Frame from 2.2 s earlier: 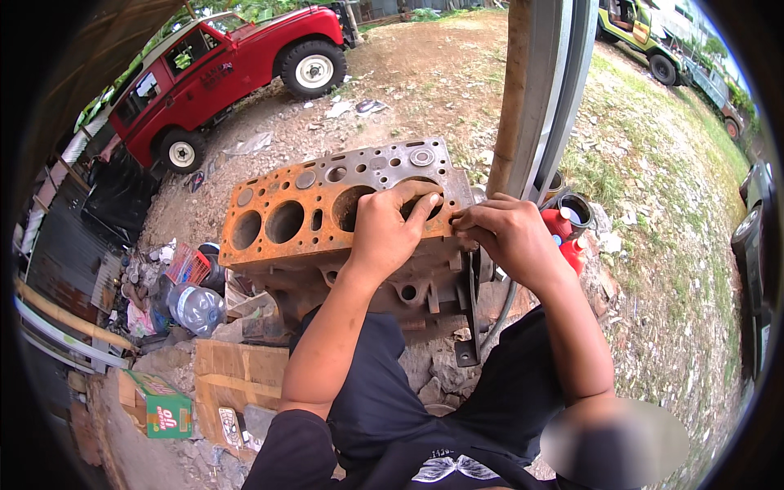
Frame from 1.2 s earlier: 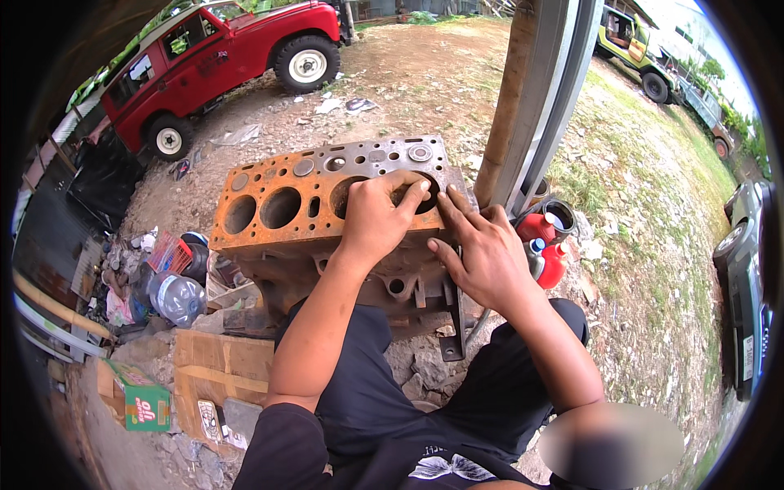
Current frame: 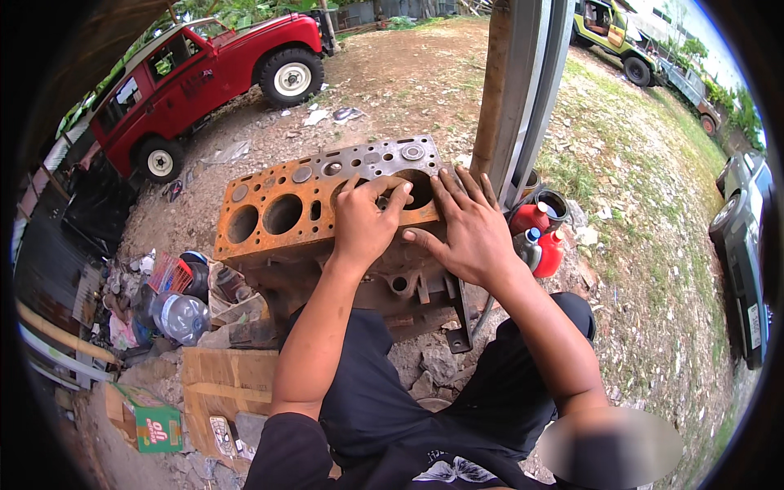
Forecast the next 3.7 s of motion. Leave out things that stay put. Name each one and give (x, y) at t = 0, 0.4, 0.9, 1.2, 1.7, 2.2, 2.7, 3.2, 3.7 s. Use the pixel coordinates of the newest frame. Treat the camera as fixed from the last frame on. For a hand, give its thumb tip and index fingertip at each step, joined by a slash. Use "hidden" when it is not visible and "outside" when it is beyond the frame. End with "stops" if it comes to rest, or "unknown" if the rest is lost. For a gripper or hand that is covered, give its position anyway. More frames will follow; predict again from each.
left hand: (407, 186)/(403, 189) (413, 182)/(410, 185) (401, 179)/(401, 181) (394, 180)/(397, 186) (393, 175)/(394, 177) (392, 179)/(393, 185) (387, 183)/(385, 184) (388, 182)/(386, 179) (404, 199)/(390, 199)
right hand: (407, 234)/(443, 173) (405, 233)/(437, 171) (412, 230)/(442, 170) (416, 284)/(444, 207) (420, 275)/(445, 205) (423, 276)/(446, 206) (416, 242)/(441, 182) (412, 207)/(436, 158) (417, 203)/(442, 155)

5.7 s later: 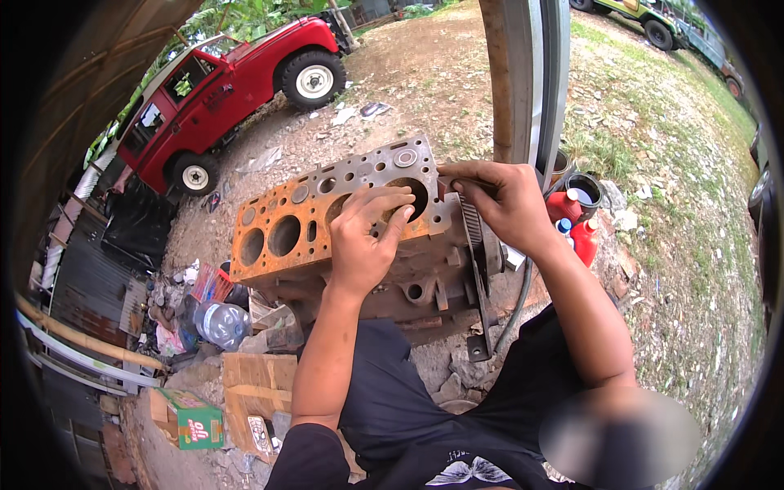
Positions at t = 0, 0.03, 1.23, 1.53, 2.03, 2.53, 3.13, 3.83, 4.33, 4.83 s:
small piece of sandpaper: (442, 185) (440, 183) (388, 181) (387, 182) (383, 188) (400, 197) (418, 210) (420, 225) (409, 225) (403, 218)
left hand: (404, 207)/(404, 198) (405, 205)/(404, 194) (378, 192)/(376, 181) (381, 194)/(378, 183) (379, 201)/(377, 188) (382, 203)/(380, 187) (390, 204)/(388, 189) (395, 202)/(389, 187) (393, 201)/(389, 187) (388, 197)/(382, 181)
right hand: (463, 182)/(445, 166) (459, 181)/(441, 164) (404, 188)/(398, 168) (401, 191)/(400, 176) (392, 197)/(391, 179) (394, 189)/(399, 183) (400, 189)/(403, 180) (409, 194)/(409, 187) (407, 196)/(403, 186) (402, 194)/(400, 180)

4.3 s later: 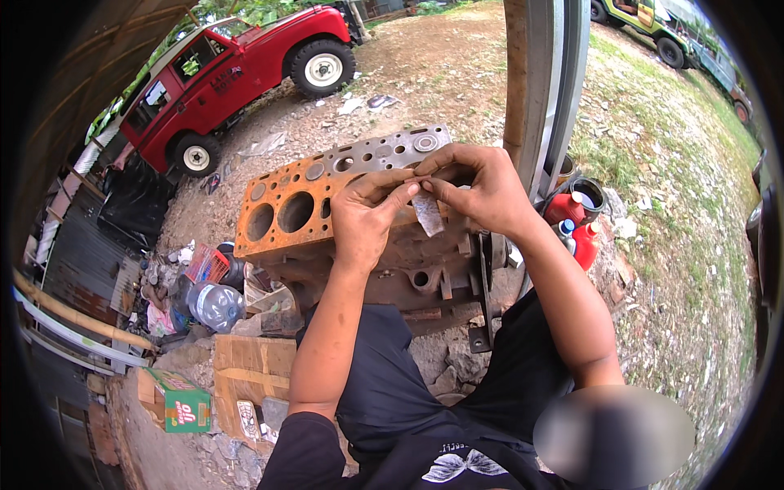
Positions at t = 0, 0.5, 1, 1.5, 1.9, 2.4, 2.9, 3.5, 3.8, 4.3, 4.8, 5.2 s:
small piece of sandpaper: (428, 212) (423, 205) (422, 191) (425, 177) (416, 179) (437, 182) (460, 196) (459, 193) (455, 210) (469, 213) (448, 213) (439, 213)
left hand: (414, 187)/(410, 173) (410, 182)/(404, 166) (409, 179)/(409, 166) (412, 179)/(411, 165) (409, 184)/(409, 168) (421, 184)/(420, 174) (422, 178)/(418, 175) (428, 172)/(424, 172) (417, 172)/(413, 170) (395, 171)/(393, 171) (382, 169)/(382, 169) (362, 176)/(363, 173)
right hand: (429, 183)/(425, 172) (424, 180)/(423, 167) (431, 182)/(424, 172) (428, 180)/(430, 165) (433, 185)/(430, 175) (442, 184)/(442, 171) (472, 197)/(465, 188) (473, 198)/(462, 186) (472, 211)/(452, 199) (481, 214)/(458, 203) (464, 213)/(447, 203) (455, 213)/(440, 205)

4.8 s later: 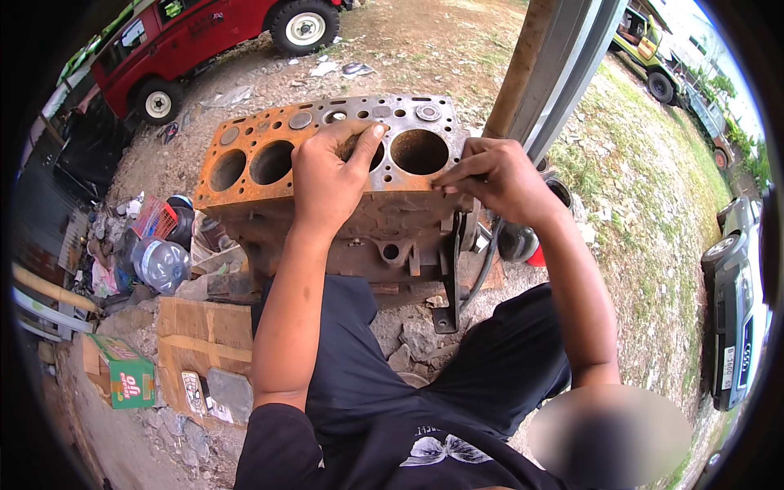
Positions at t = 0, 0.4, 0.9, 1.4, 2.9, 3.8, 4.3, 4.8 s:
small piece of sandpaper: (439, 189) (429, 187) (397, 185) (399, 186) (431, 198) (404, 177) (390, 182) (424, 187)
left hand: (380, 131)/(377, 132) (357, 135)/(355, 132) (361, 135)/(359, 133) (353, 144)/(351, 140) (346, 150)/(343, 147) (358, 157)/(360, 147) (351, 142)/(350, 135) (350, 138)/(350, 133)
right hand: (454, 191)/(440, 178) (445, 190)/(431, 179) (419, 183)/(402, 177) (419, 186)/(404, 176) (448, 200)/(431, 193) (424, 178)/(412, 168) (407, 184)/(394, 173) (438, 187)/(426, 179)

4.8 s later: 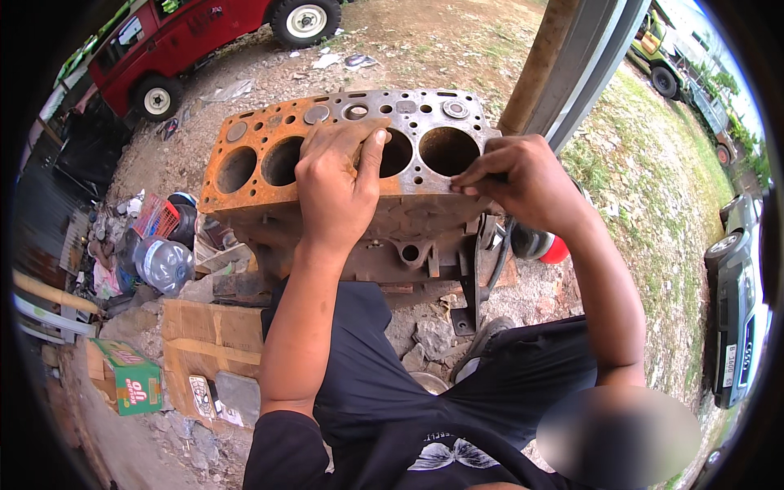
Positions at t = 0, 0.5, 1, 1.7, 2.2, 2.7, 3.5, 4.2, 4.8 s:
small piece of sandpaper: (457, 189) (470, 190) hidden hidden hidden hidden (585, 132) (486, 159) (449, 157)
left hand: (381, 134)/(381, 128) (374, 121)/(375, 118) (378, 114)/(380, 112) (378, 117)/(381, 113) (376, 116)/(379, 114) (375, 124)/(377, 121) (373, 133)/(380, 124) (463, 170)/(461, 149) (441, 162)/(435, 142)
right hand: (472, 189)/(460, 180) (479, 190)/(467, 180) (436, 167)/(426, 154) (437, 170)/(430, 158) (439, 181)/(426, 170) (472, 195)/(461, 187) (591, 132)/(580, 119) (477, 176)/(484, 152) (462, 156)/(466, 142)

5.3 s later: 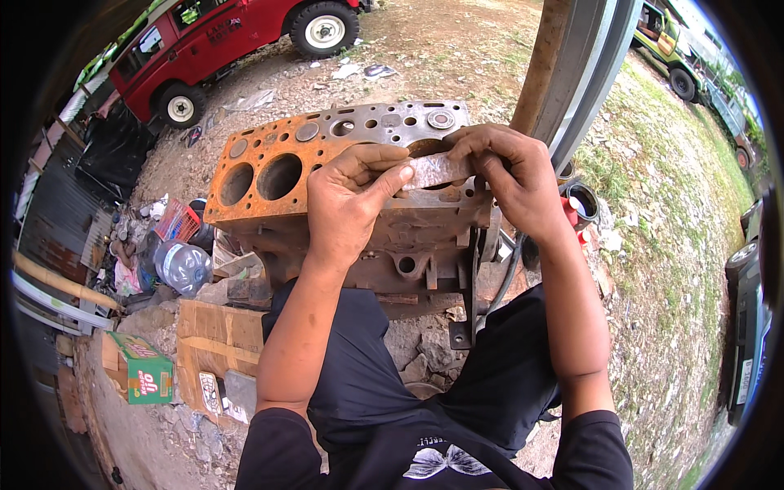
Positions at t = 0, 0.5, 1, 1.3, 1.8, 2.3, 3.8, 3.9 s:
small piece of sandpaper: (437, 170) (439, 177) (425, 187) (460, 163) (454, 190) hidden (451, 185) (443, 180)
left hand: (405, 173)/(400, 153) (402, 168)/(402, 153) (418, 172)/(424, 161) (403, 159)/(410, 147) (390, 153)/(396, 144) (382, 144)/(390, 136) (376, 154)/(381, 148) (378, 154)/(383, 148)
right hand: (468, 153)/(455, 148) (480, 185)/(494, 173) (463, 215)/(433, 188) (485, 194)/(464, 164) (446, 253)/(458, 186) (435, 234)/(437, 170) (451, 257)/(454, 190) (447, 250)/(451, 184)

